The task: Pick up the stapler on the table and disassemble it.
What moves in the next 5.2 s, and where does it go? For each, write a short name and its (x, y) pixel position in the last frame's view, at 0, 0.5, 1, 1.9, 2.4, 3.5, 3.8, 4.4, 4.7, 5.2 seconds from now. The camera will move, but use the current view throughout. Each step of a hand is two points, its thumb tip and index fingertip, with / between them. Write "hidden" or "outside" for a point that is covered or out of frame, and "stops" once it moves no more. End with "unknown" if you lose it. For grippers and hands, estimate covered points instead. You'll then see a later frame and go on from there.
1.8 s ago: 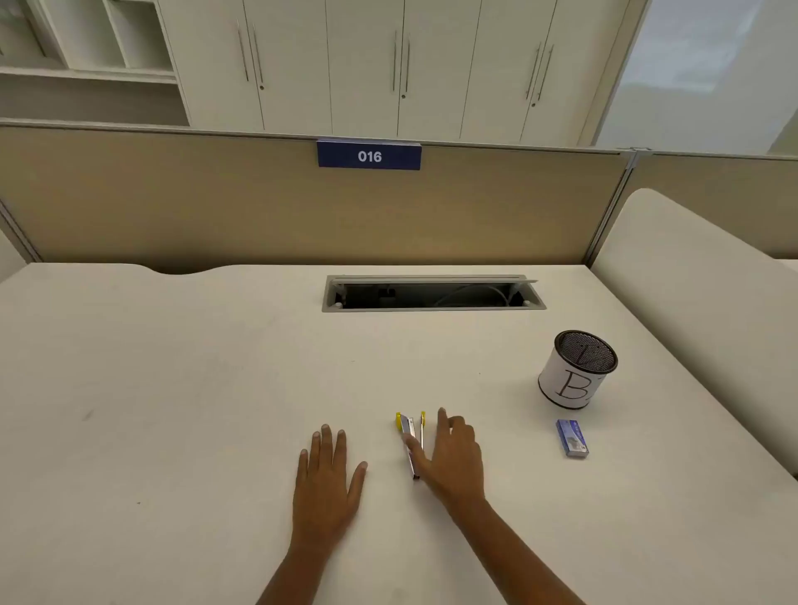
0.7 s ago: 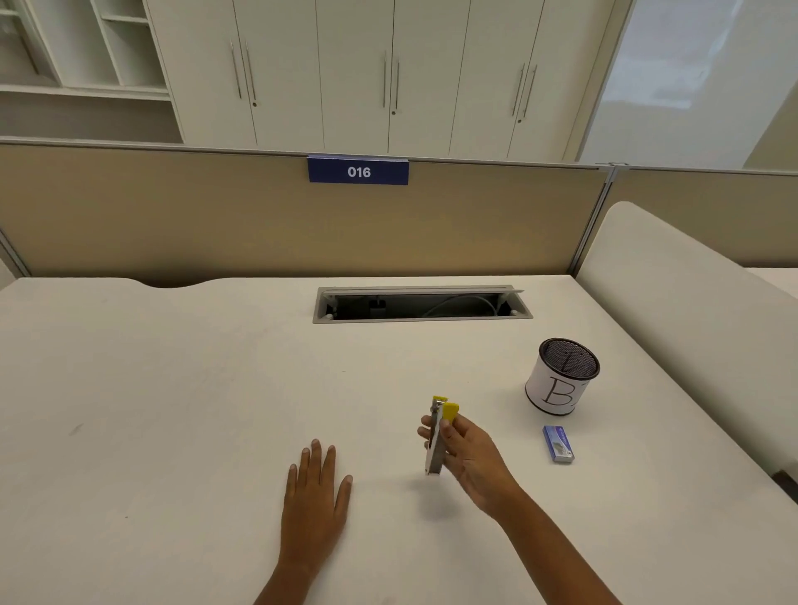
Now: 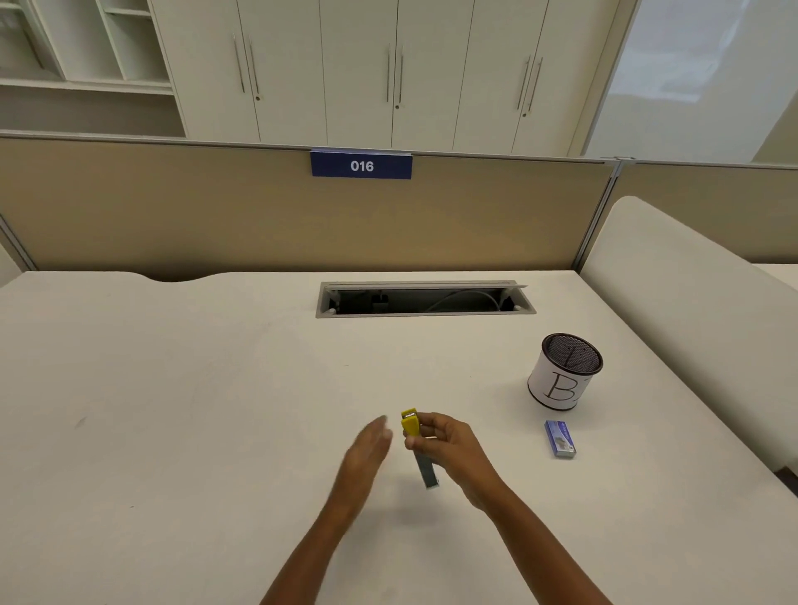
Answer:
yellow and silver stapler: (419, 447) (395, 434) (408, 449) (405, 460) (392, 451) (415, 472) (412, 472) (389, 452) (397, 475) (399, 482)
left hand: (390, 432)/(393, 415) (406, 444)/(404, 432) (428, 447)/(418, 438) (422, 438)/(411, 446) (381, 409)/(402, 434) (401, 431)/(420, 443) (399, 441)/(418, 456) (356, 426)/(375, 425) (360, 421)/(374, 425) (375, 407)/(397, 414)
right hand: (403, 440)/(402, 417) (421, 470)/(429, 424) (438, 493)/(445, 438) (439, 492)/(451, 437) (438, 495)/(450, 440) (409, 434)/(414, 436) (402, 428)/(406, 430) (411, 424)/(418, 434) (427, 475)/(421, 477) (420, 437)/(397, 410)

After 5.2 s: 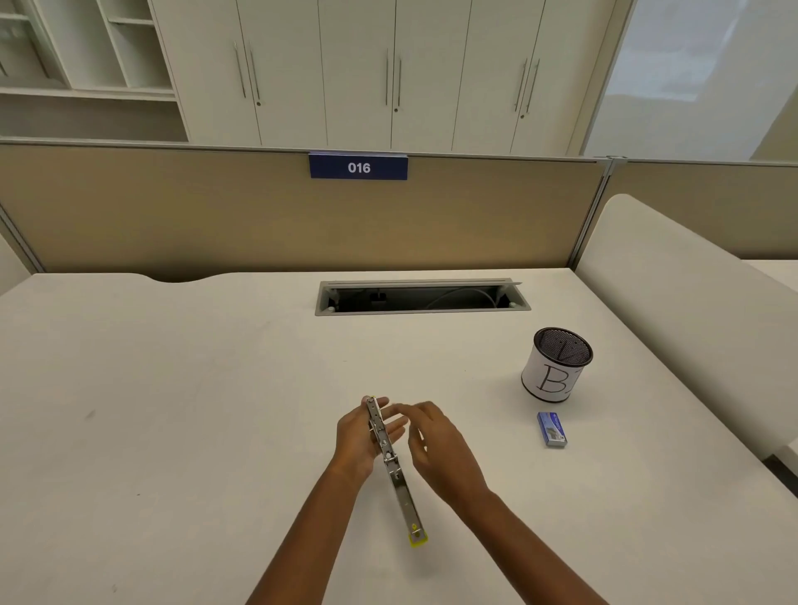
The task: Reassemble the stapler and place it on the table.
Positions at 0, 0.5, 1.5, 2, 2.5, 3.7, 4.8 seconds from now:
yellow and silver stapler: (394, 469) (393, 474) (402, 482) (398, 479) (407, 490) (403, 485) (407, 466)
left hand: (370, 398)/(391, 405) (377, 398)/(393, 409) (392, 410)/(400, 420) (387, 408)/(401, 415) (393, 420)/(405, 430) (385, 415)/(407, 426) (372, 401)/(393, 403)
right hand: (414, 425)/(391, 400) (394, 423)/(372, 392) (393, 425)/(391, 418) (388, 430)/(385, 414) (396, 436)/(396, 427) (403, 472)/(403, 472) (406, 460)/(397, 467)

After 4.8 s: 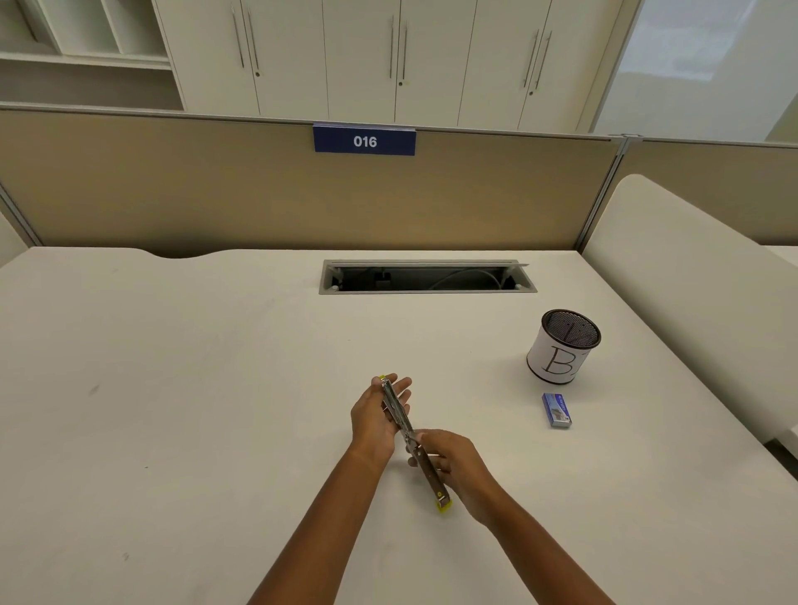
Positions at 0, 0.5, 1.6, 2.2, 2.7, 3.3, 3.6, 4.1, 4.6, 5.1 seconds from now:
yellow and silver stapler: (414, 444) (418, 437) (423, 426) (432, 418) (440, 429) (444, 427) (439, 445) (404, 449) (409, 447) (414, 444)
left hand: (378, 380)/(400, 382) (372, 391)/(394, 384) (378, 393)/(396, 386) (377, 397)/(403, 399) (355, 395)/(370, 394) (402, 409)/(410, 405) (412, 407)/(426, 412) (383, 397)/(395, 405) (387, 403)/(390, 414) (392, 404)/(392, 415)
right hand: (413, 438)/(404, 445) (411, 434)/(408, 446) (420, 445)/(424, 434) (444, 438)/(441, 403) (444, 427)/(441, 423) (445, 431)/(445, 434) (421, 419)/(414, 428) (446, 437)/(433, 437) (432, 468)/(440, 455) (456, 453)/(439, 452)

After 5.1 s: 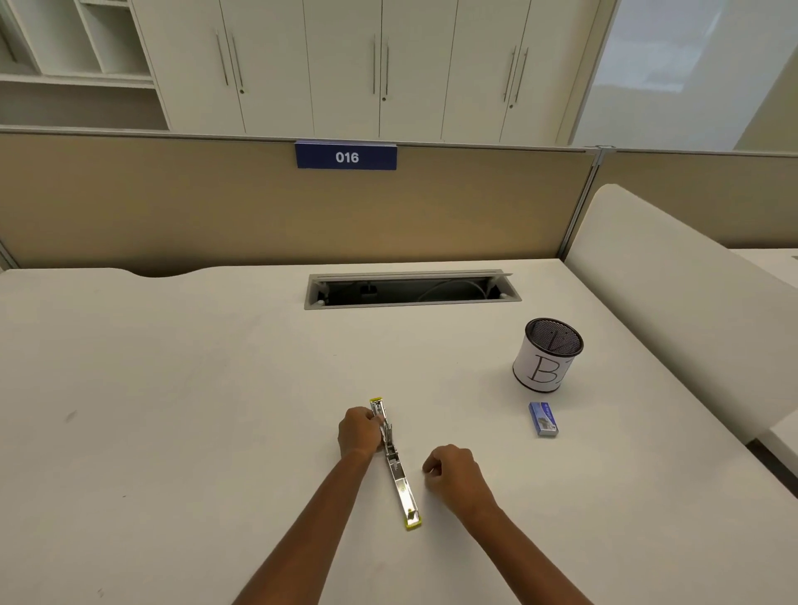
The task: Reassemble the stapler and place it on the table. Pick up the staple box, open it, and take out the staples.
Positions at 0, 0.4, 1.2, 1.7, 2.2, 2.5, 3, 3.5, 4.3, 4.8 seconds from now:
yellow and silver stapler: (394, 463) (402, 458) (422, 471) stops
small blue staple box: (544, 419) (544, 419) (544, 419) (544, 419) (540, 414) (519, 411) (419, 403) (400, 406) stops
left hand: (379, 419)/(379, 430) (372, 419)/(372, 424) (364, 427)/(353, 411) (362, 416)/(353, 450) (366, 429)/(356, 401) (370, 416)/(362, 395) (400, 390)/(420, 390) (382, 388)/(401, 396) (370, 386)/(394, 383) (372, 388)/(398, 386)
right hand: (444, 467)/(427, 466) (444, 472)/(434, 470) (561, 343)/(550, 342) (569, 350)/(555, 337) (538, 429)/(544, 413) (512, 417)/(517, 410) (414, 406)/(416, 391) (401, 416)/(405, 398) (400, 430)/(398, 414) (408, 415)/(408, 415)

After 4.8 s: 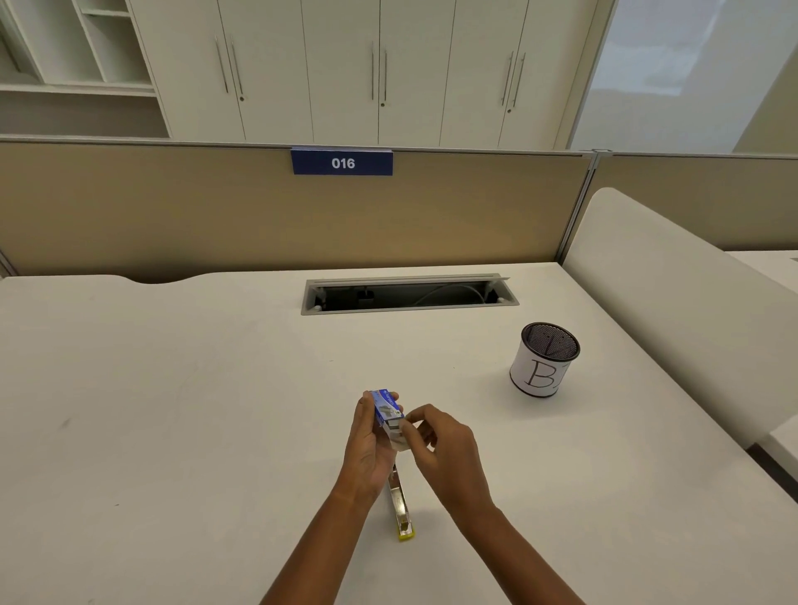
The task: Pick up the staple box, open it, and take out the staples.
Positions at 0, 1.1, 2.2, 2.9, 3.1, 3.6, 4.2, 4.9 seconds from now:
small blue staple box: (389, 414) (393, 417) (394, 416) (401, 421) (402, 423) (394, 417) (398, 422) (415, 428)
strip of metal staples: hidden (415, 425) (419, 422) hidden hidden hidden (432, 423) hidden
left hand: (366, 394)/(393, 392) (369, 399)/(387, 394) (373, 400)/(392, 395) (384, 403)/(401, 398) (386, 406)/(401, 404) (379, 399)/(399, 405) (386, 401)/(403, 410) (407, 409)/(424, 418)
right hand: (401, 421)/(402, 422) (429, 421)/(409, 422) (402, 430)/(404, 420) (407, 436)/(413, 430) (407, 428)/(412, 428) (401, 428)/(397, 424) (399, 432)/(404, 401) (402, 439)/(407, 405)

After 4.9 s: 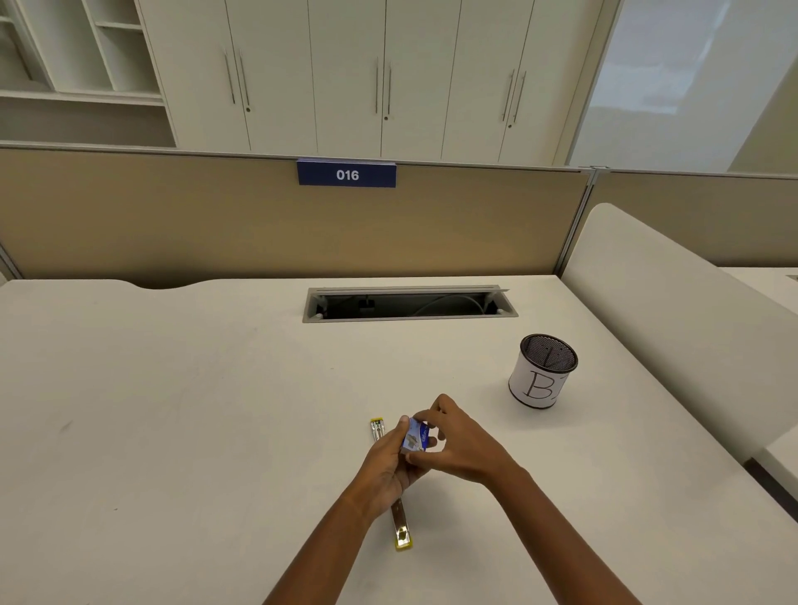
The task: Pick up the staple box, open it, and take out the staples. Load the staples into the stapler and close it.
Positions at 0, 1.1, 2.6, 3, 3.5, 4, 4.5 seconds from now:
yellow and silver stapler: (395, 501) (395, 501) (394, 485) (399, 475) (410, 452) (414, 441) (410, 436)
small blue staple box: (415, 437) (506, 427) (531, 436) stops
strip of metal staples: hidden (382, 424) (407, 434) (412, 438) (410, 428) (402, 393) (413, 411)
left hand: (407, 418)/(424, 426) (389, 423)/(399, 413) (377, 445)/(381, 448) (380, 442)/(368, 433) (399, 430)/(405, 424) (411, 427)/(414, 414) (394, 419)/(401, 412)
right hand: (402, 447)/(408, 413) (501, 435)/(520, 437) (412, 440)/(402, 435) (419, 446)/(410, 439) (414, 446)/(406, 433) (403, 399)/(394, 388) (415, 414)/(407, 401)

